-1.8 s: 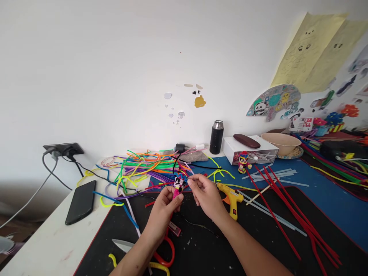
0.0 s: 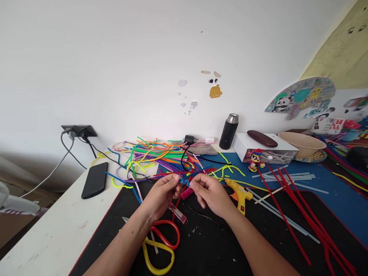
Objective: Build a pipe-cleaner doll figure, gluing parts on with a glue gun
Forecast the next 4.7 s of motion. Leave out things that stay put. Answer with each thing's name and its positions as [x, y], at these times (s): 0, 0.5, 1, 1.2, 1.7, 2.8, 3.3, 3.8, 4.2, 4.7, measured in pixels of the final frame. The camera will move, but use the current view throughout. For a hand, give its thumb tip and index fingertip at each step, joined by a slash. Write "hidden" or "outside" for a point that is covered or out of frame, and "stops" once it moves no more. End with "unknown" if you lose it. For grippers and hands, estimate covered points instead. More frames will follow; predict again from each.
short blue zigzag pipe cleaner: [185, 181] [185, 186] [185, 193] [187, 188] [187, 184] [188, 183] [188, 184] [188, 180] stops
left hand: [181, 175]/[178, 184] [179, 182]/[179, 186] [179, 189]/[179, 195] [180, 185]/[183, 187] [182, 183]/[180, 187] [182, 181]/[178, 189] [184, 181]/[182, 190] [181, 178]/[177, 189] stops
right hand: [189, 181]/[192, 188] [191, 185]/[193, 191] [192, 187]/[193, 195] [194, 182]/[194, 191] [194, 180]/[195, 189] [196, 177]/[196, 188] [194, 178]/[197, 190] [198, 174]/[196, 185] [197, 176]/[197, 187] [194, 182]/[193, 186]

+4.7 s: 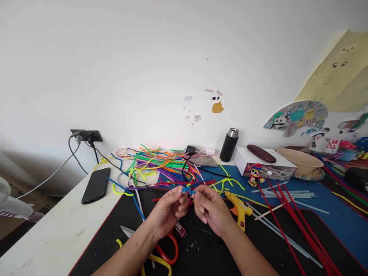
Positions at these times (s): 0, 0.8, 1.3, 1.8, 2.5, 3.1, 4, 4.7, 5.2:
left hand: [184, 190]/[181, 198] [188, 191]/[187, 196] [190, 192]/[188, 198] [190, 193]/[188, 199] [190, 193]/[188, 199] [189, 191]/[186, 197] [180, 183]/[189, 186] [184, 189]/[184, 195] [189, 192]/[186, 200]

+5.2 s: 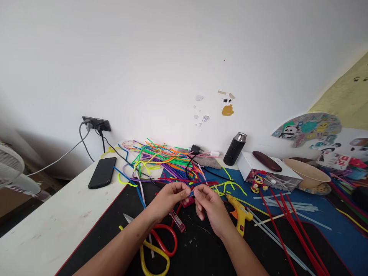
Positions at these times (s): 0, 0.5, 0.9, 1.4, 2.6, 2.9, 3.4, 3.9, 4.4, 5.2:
left hand: [195, 190]/[190, 197] [190, 187]/[188, 194] [192, 191]/[189, 194] [192, 192]/[191, 195] [189, 185]/[189, 192] [193, 189]/[189, 196] [185, 183]/[182, 190] [187, 184]/[183, 191] [189, 186]/[186, 194] [192, 187]/[187, 196]

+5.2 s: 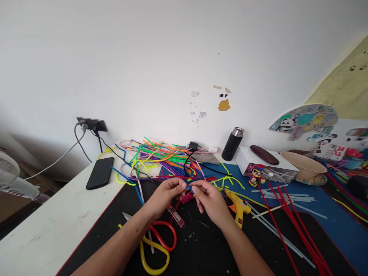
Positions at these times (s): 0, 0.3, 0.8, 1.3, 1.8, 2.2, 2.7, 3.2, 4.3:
short blue zigzag pipe cleaner: [189, 187] [187, 186] [194, 184] [204, 178] [194, 184] [191, 184] [187, 182] [185, 182] [189, 191]
left hand: [189, 183]/[185, 192] [187, 181]/[184, 189] [187, 180]/[185, 185] [189, 191]/[189, 190] [194, 187]/[194, 190] [196, 190]/[198, 192] [190, 183]/[192, 191] [190, 183]/[189, 191] [191, 185]/[187, 195]
right hand: [191, 185]/[190, 187] [190, 187]/[189, 190] [196, 181]/[195, 187] [208, 174]/[208, 182] [197, 183]/[195, 187] [195, 185]/[192, 186] [189, 194]/[185, 181] [186, 196]/[182, 180] [193, 186]/[191, 189]

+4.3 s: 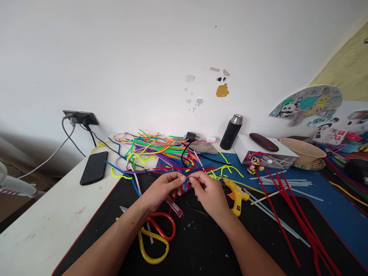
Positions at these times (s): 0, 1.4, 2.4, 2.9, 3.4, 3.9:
right hand: [191, 177]/[188, 180] [233, 198]/[235, 203] [235, 206]/[236, 205] [256, 196]/[250, 198] [253, 191]/[247, 185] [256, 195]/[255, 193]

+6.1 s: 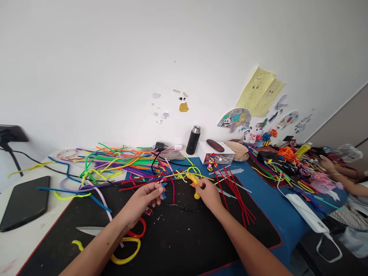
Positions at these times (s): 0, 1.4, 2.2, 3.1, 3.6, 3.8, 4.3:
short blue zigzag pipe cleaner: [163, 190] [191, 198] [194, 191] [187, 186] [166, 186] [146, 177] [150, 170]
yellow glue gun: [195, 182] [195, 185] [196, 185] [191, 174] [177, 169] [174, 167] [174, 174]
left hand: [167, 187]/[163, 194] [196, 196]/[191, 200] [194, 187]/[192, 188] [185, 183]/[185, 186] [166, 182]/[167, 186] [146, 174]/[147, 178] [151, 164]/[148, 168]
right hand: [198, 185]/[202, 189] [196, 190]/[194, 194] [196, 189]/[196, 192] [193, 179]/[191, 181] [173, 173]/[168, 174] [171, 171]/[166, 173] [172, 176]/[167, 181]

